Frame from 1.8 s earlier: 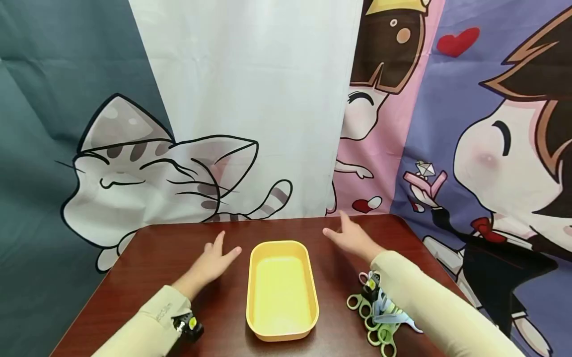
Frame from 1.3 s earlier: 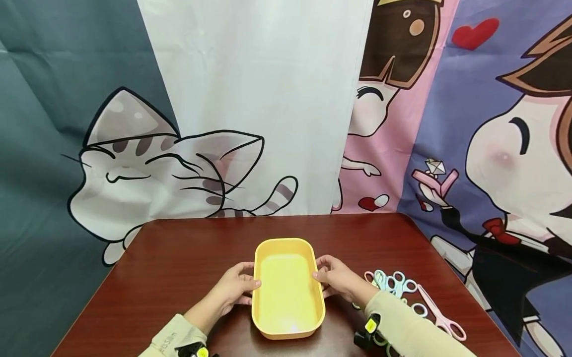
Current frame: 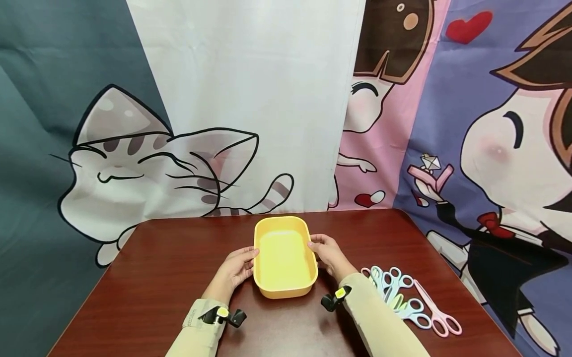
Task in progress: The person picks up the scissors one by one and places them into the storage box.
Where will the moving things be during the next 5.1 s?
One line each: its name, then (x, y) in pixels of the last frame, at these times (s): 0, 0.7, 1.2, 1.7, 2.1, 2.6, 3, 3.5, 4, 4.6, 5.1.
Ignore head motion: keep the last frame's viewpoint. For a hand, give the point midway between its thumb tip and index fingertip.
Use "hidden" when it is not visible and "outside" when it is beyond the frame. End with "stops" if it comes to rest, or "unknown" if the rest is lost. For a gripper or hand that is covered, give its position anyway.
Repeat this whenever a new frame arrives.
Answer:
light blue scissors: (377, 277) (377, 277) (377, 277) (377, 277) (377, 277) (379, 292) (380, 293) (380, 286) (374, 274) (342, 257) (312, 242)
right hand: (307, 241) (308, 242) (342, 229) (374, 268) (379, 286) (378, 287) (378, 286) (380, 277) (377, 267) (345, 252) (316, 239)

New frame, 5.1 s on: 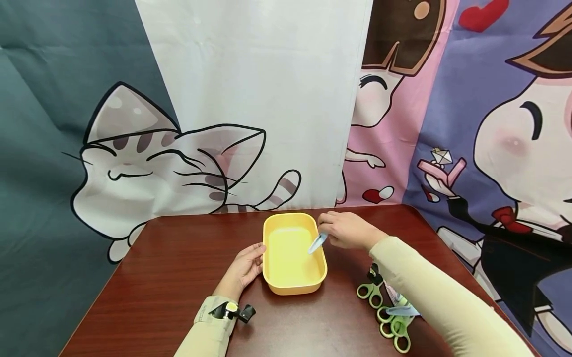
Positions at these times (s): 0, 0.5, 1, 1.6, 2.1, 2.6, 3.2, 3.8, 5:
light blue scissors: (322, 238) (295, 231) (288, 228) (286, 232) (286, 233) (280, 241) stops
light green scissors: (374, 287) (374, 287) (374, 287) (374, 287) (374, 287) (374, 287) (374, 287) (381, 293) (362, 265)
right hand: (324, 235) (298, 233) (295, 233) (296, 237) (294, 241) (293, 231) (347, 235) (380, 280) (368, 263)

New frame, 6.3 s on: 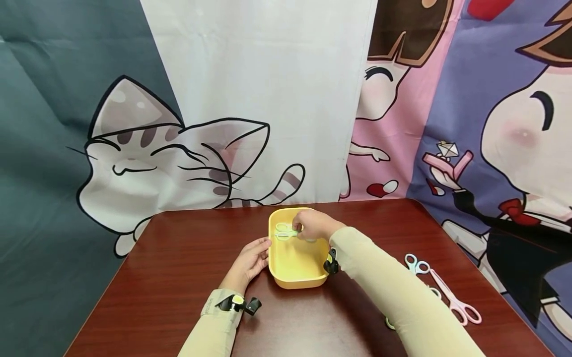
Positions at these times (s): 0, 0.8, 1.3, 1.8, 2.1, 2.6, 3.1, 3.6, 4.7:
light green scissors: (291, 233) (287, 240) stops
right hand: (297, 235) (300, 241) (297, 244) (296, 245) (296, 245) (295, 238) (328, 223) (375, 237) (419, 309)

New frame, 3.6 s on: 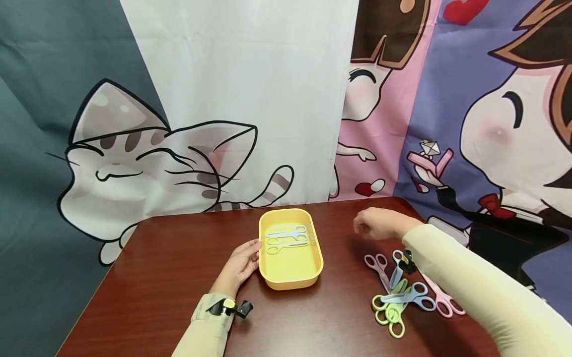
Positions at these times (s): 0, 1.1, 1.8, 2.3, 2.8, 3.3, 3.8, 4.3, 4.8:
light blue scissors: (408, 297) (402, 296) (390, 281) (353, 259) (318, 244) (287, 242) (285, 250) (285, 256) (286, 256)
right hand: (363, 235) (406, 303) (394, 285) (357, 263) (322, 248) (293, 244) (288, 251) (288, 258) (287, 257)

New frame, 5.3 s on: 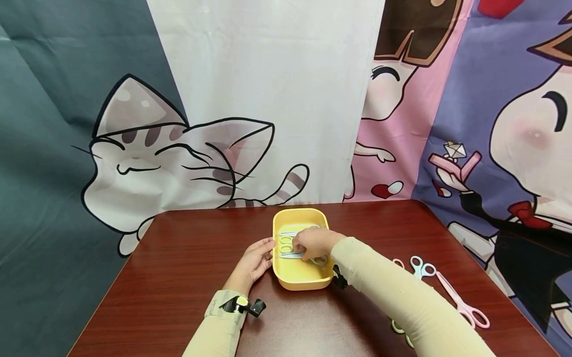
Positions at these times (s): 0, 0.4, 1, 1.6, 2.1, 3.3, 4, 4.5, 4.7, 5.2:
pink scissors: (461, 304) (461, 304) (461, 304) (468, 309) (462, 306) (352, 250) (298, 256) (296, 266) stops
right hand: (301, 258) (321, 236) (423, 262) (454, 295) (458, 296) (358, 243) (307, 255) (307, 267) stops

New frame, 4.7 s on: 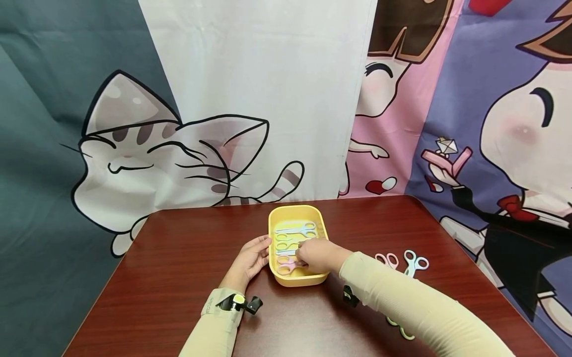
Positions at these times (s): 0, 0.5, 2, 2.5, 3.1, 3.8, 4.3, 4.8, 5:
light green scissors: (402, 303) (402, 303) (402, 303) (401, 303) (399, 303) (374, 276) (314, 235) (286, 227) (286, 230)
right hand: (303, 267) (302, 267) (395, 263) (408, 294) (409, 303) (382, 279) (319, 236) (294, 230) (294, 230)

